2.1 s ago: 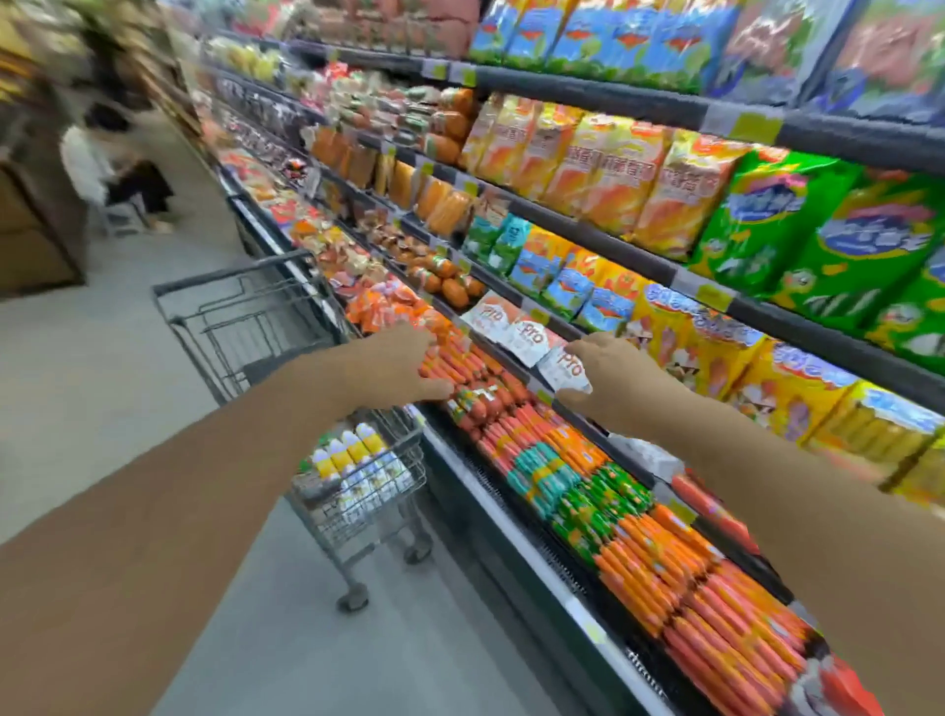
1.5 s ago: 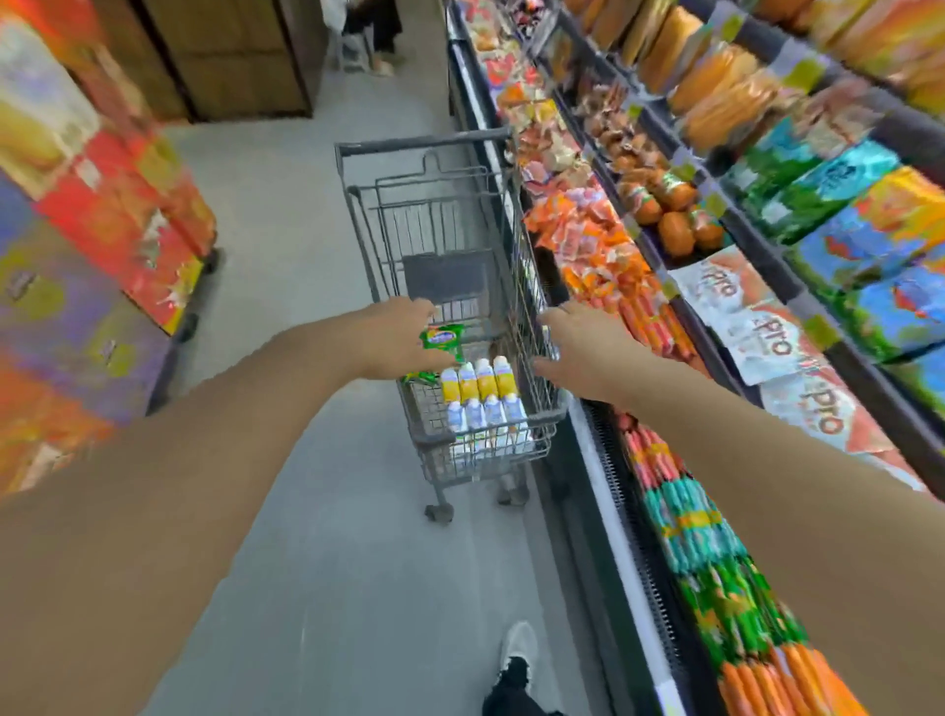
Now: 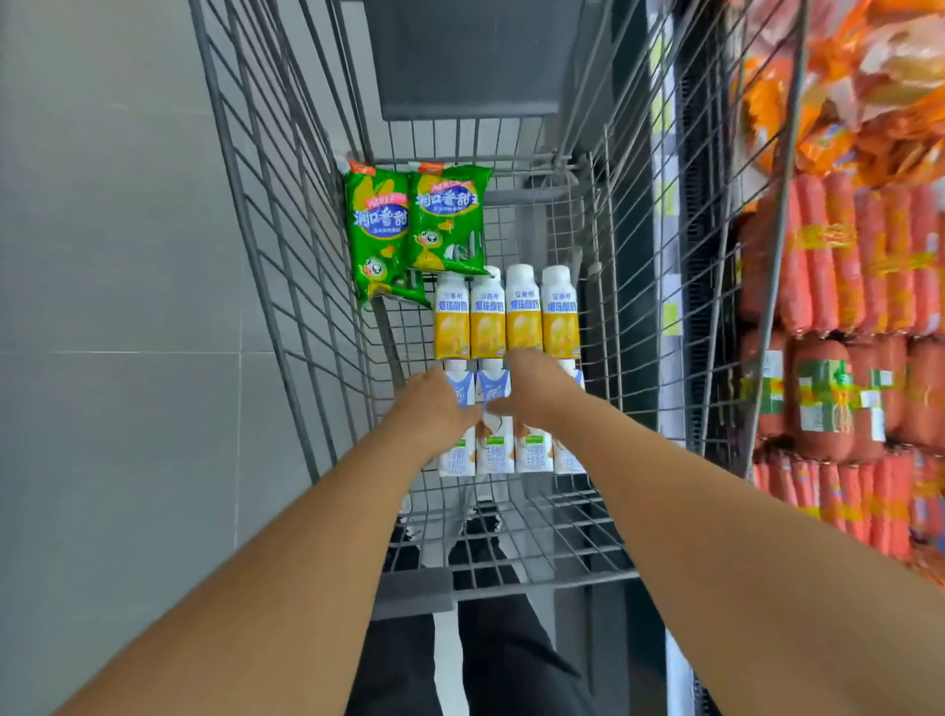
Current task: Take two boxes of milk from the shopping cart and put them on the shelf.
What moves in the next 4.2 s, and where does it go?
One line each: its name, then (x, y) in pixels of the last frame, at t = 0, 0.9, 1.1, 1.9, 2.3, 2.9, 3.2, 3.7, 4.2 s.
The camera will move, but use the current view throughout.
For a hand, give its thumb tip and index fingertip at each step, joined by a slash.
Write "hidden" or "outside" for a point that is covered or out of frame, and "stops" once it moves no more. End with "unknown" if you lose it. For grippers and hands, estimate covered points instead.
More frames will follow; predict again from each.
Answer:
blue and white milk carton: (458, 430) (459, 429) (456, 430) (436, 366) (503, 253) hidden hidden hidden hidden
blue and white milk carton: (495, 427) (495, 442) (493, 446) (530, 371) (625, 334) hidden hidden hidden hidden
left hand: (492, 408)/(460, 392) (477, 415)/(437, 392) (474, 415)/(440, 392) (461, 359)/(427, 332) (550, 267)/(523, 190) unknown
right hand: (487, 407)/(509, 378) (488, 428)/(490, 389) (488, 430)/(492, 388) (524, 356)/(539, 325) (629, 285)/(666, 270) unknown

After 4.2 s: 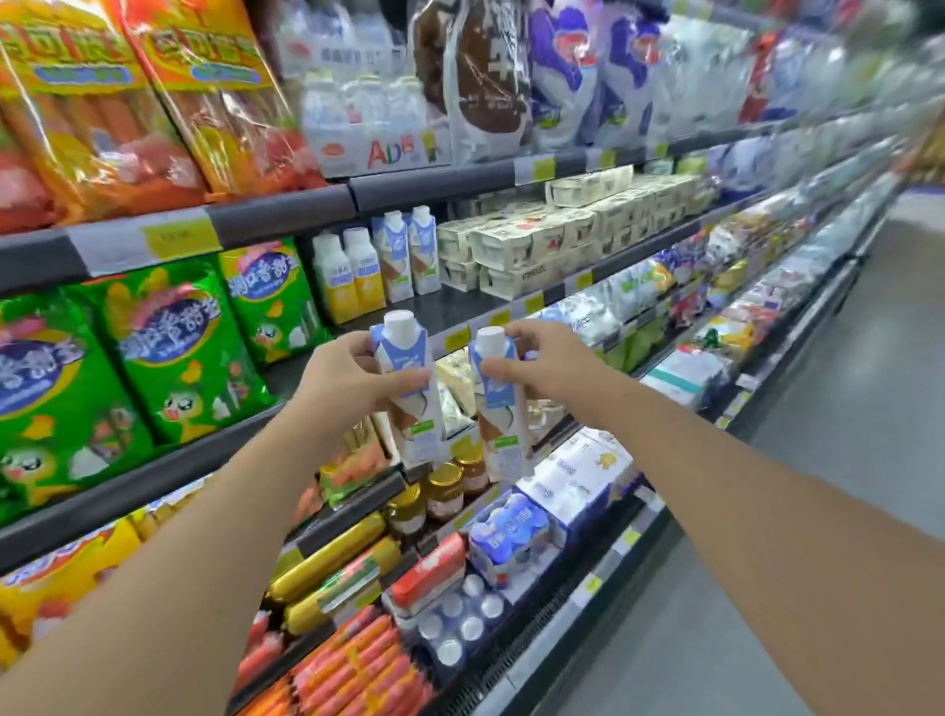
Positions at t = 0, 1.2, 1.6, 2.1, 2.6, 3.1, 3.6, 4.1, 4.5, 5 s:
blue and white milk carton: (409, 390) (417, 270) (419, 267) stops
blue and white milk carton: (501, 404) (452, 257) (452, 258) (453, 255) (451, 254) stops
left hand: (431, 380)/(414, 351) (430, 259)/(397, 246) (435, 290)/(412, 276) (425, 283)/(405, 271) (424, 281)/(402, 268) (425, 281)/(405, 272) (432, 284)/(404, 274) (422, 290)/(390, 282) (404, 323)/(366, 311) (303, 524)/(221, 547)
right hand: (473, 360)/(489, 336) (439, 236)/(444, 233) (437, 264)/(444, 233) (440, 258)/(449, 232) (438, 257)/(449, 233) (434, 255)/(440, 230) (435, 262)/(448, 224) (458, 281)/(461, 265) (453, 309)/(454, 296) (358, 474)/(347, 451)

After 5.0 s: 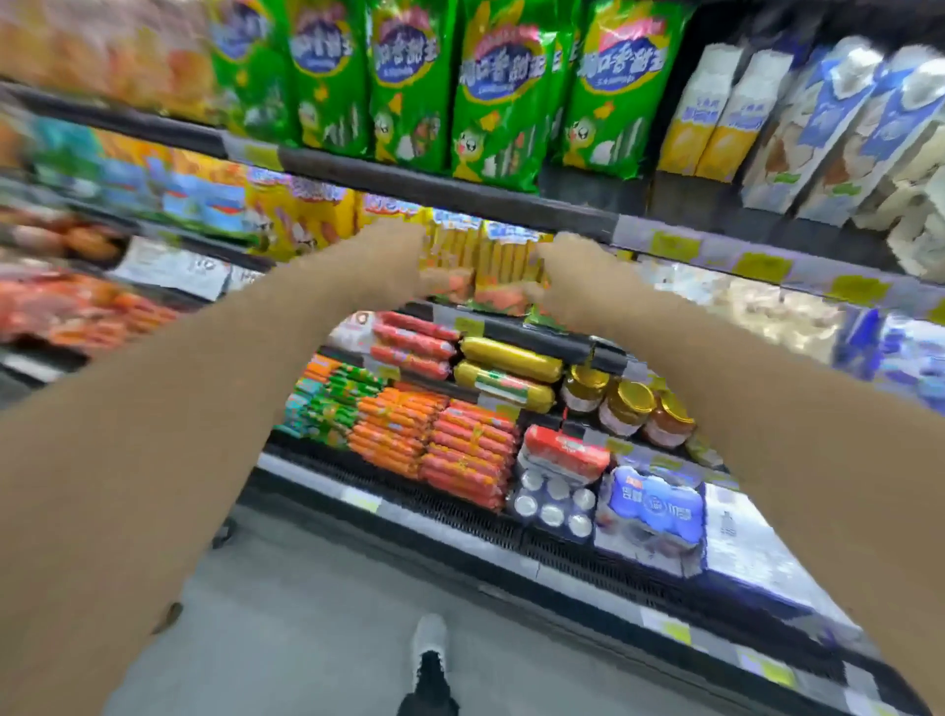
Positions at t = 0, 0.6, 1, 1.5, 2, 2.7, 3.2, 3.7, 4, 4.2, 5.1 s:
blue and white milk carton: hidden (93, 492) (93, 492) (93, 492) (93, 492) (97, 492) (95, 497) (26, 503) outside outside (99, 253)
blue and white milk carton: hidden (109, 472) (109, 472) (109, 472) (109, 472) (107, 471) (104, 474) (41, 468) outside outside (125, 272)
left hand: (452, 276)/(413, 250) outside outside outside outside (78, 476)/(76, 493) (82, 484)/(69, 495) (12, 486)/outside outside outside (69, 243)/(88, 204)
right hand: (521, 285)/(539, 267) (14, 398)/(47, 373) outside outside outside (96, 480)/(104, 463) (89, 487)/(105, 461) (33, 475)/(42, 457) outside outside (97, 253)/(152, 238)

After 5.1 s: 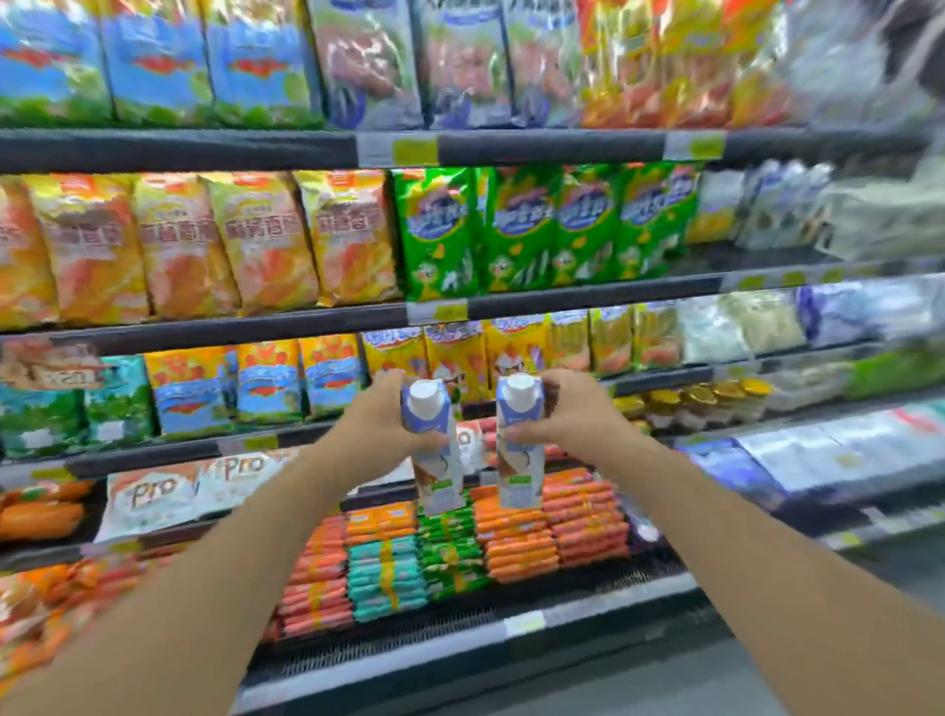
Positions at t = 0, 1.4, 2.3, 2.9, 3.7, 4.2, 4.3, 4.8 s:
blue and white milk carton: (433, 447) (801, 225) (806, 210) (797, 213) stops
blue and white milk carton: (520, 441) (860, 230) (823, 213) (823, 218) (830, 215) stops
left hand: (450, 441)/(420, 402) (828, 213)/(795, 192) (817, 213)/(789, 186) (800, 227)/(780, 213) (799, 237)/(769, 234) (790, 250)/(755, 247) (791, 256)/(755, 249) (739, 286)/(697, 277)
right hand: (500, 433)/(517, 402) (855, 218)/(875, 199) (820, 205)/(824, 186) (809, 225)/(817, 209) (817, 227)/(825, 223) (850, 259)/(852, 246) (849, 265)/(850, 251) (789, 298)/(784, 285)

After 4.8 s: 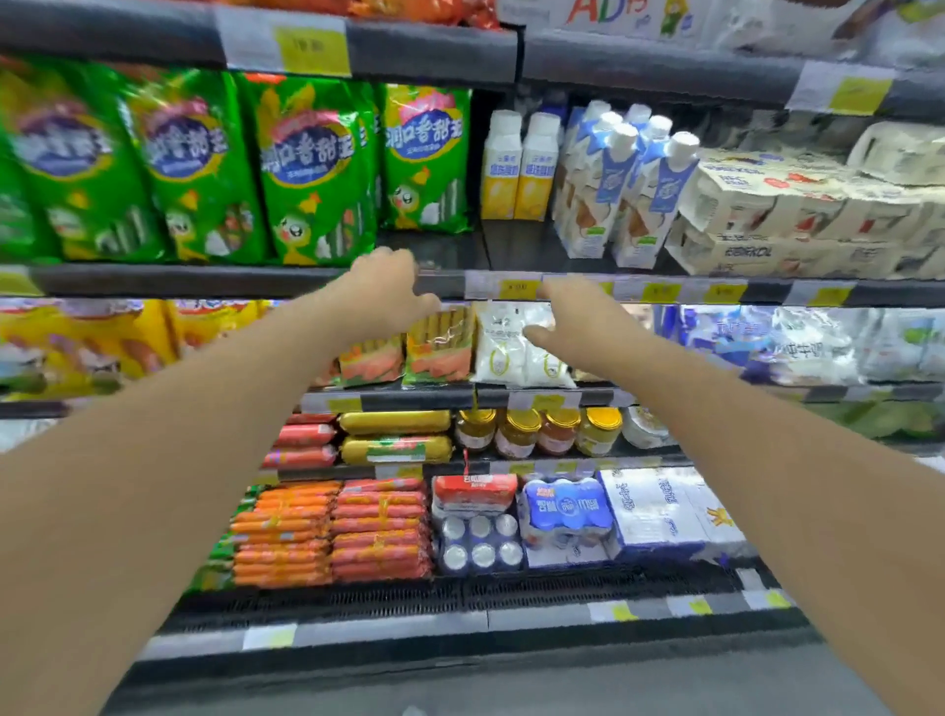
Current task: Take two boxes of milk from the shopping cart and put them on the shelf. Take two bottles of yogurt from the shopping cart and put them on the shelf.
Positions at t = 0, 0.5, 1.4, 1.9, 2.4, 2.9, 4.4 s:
left hand: (438, 298)/(404, 273) outside outside outside outside outside outside
right hand: (526, 326)/(545, 301) (158, 442)/(183, 393) outside outside outside outside outside

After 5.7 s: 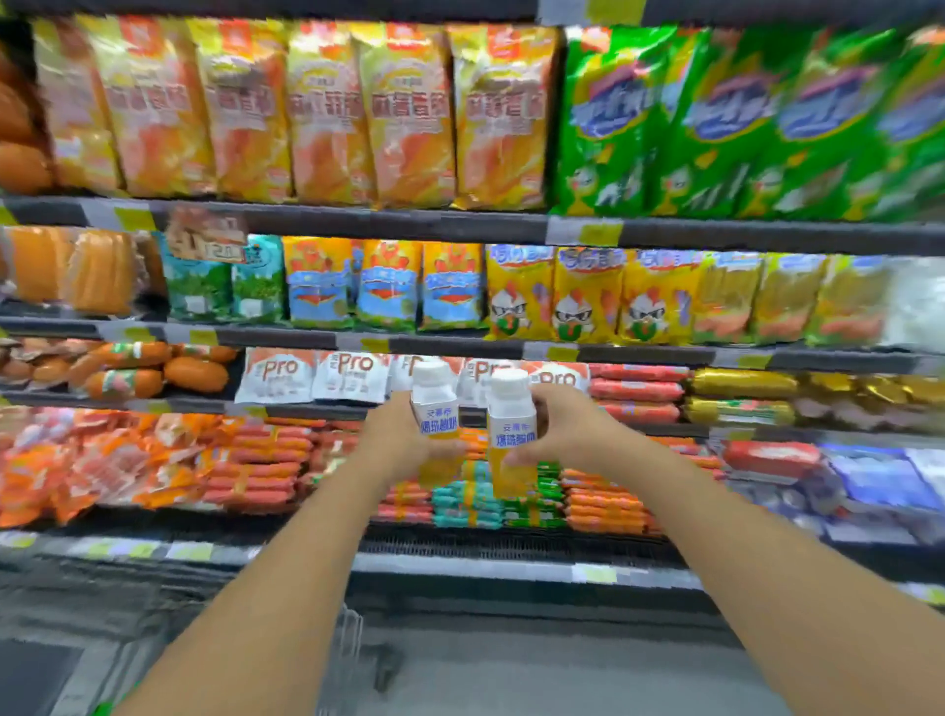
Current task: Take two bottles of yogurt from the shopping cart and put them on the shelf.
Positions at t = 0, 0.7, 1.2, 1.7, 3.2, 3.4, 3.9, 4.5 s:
yellow and white yogurt bottle: (437, 422) outside outside outside outside outside outside outside
yellow and white yogurt bottle: (512, 433) outside outside outside outside stops
left hand: (471, 447)/(436, 422) outside outside outside outside outside outside outside
right hand: (501, 469)/(509, 421) outside outside outside outside outside outside outside

